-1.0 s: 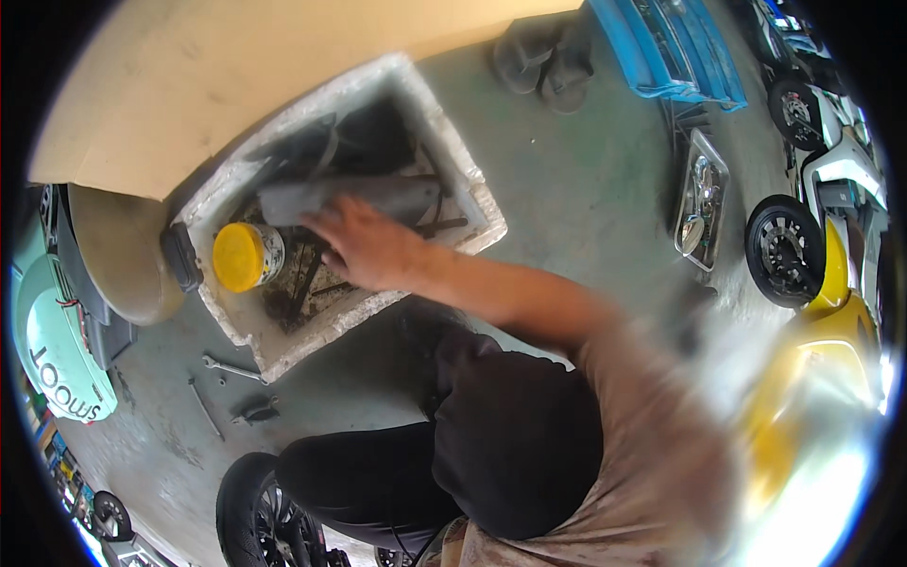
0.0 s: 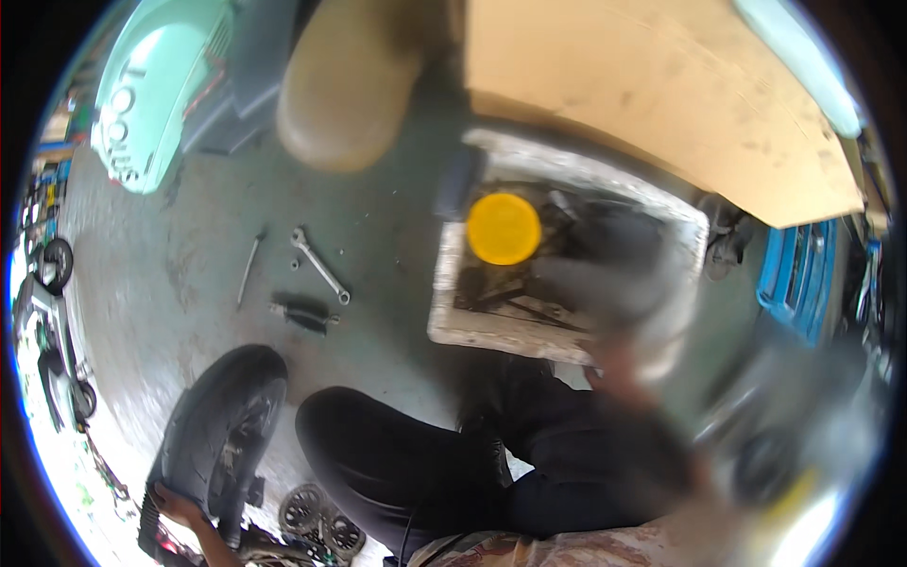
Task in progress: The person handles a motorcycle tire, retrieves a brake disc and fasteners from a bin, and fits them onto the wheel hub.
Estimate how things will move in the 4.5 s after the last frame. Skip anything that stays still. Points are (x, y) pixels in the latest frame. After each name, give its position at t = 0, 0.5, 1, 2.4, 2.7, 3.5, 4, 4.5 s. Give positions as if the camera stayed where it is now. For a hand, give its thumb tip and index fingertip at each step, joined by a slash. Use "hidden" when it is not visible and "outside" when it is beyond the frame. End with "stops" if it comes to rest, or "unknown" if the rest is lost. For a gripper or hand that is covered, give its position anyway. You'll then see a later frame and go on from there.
white styrofoam box: (567, 255) (620, 246) (608, 241) (608, 241) (608, 241) hidden hidden hidden
small black plastic tray: (456, 183) (456, 183) (489, 185) hidden (395, 49) outside hidden hidden
left hand: (154, 483)/(155, 479) (157, 491)/(158, 480) (160, 491)/(160, 480) (167, 475)/(170, 468) (166, 478)/(167, 469) (161, 464)/(155, 473) (456, 506)/(456, 505) (623, 443)/(622, 438)
right hand: (588, 367)/(584, 344) (648, 359)/(644, 336) (494, 179)/(512, 145) (643, 198)/(622, 197) (436, 74)/(443, 30) outside outside (262, 190)/(234, 167)

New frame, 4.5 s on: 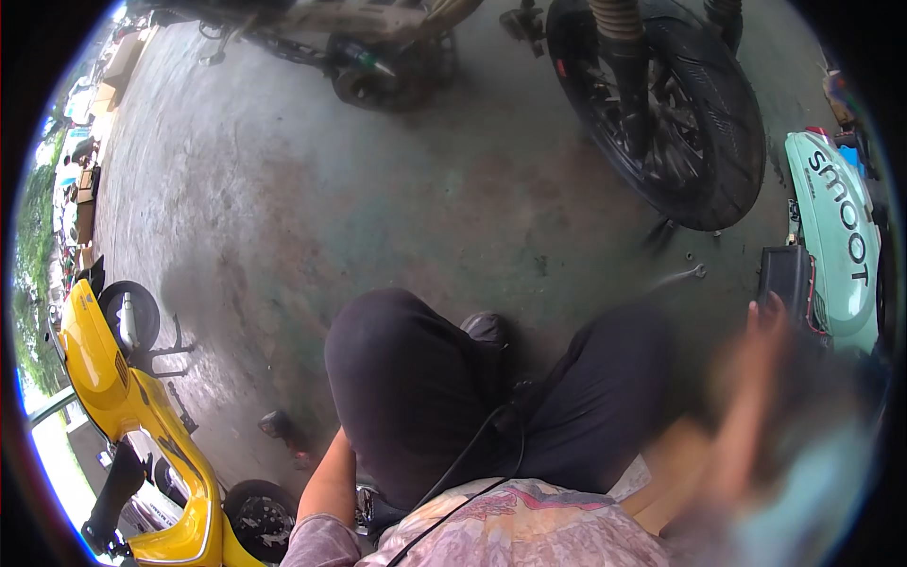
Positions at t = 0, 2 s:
left hand: (370, 395)/(369, 391) (559, 418)/(569, 336)
right hand: (757, 307)/(776, 297) (587, 424)/(621, 350)

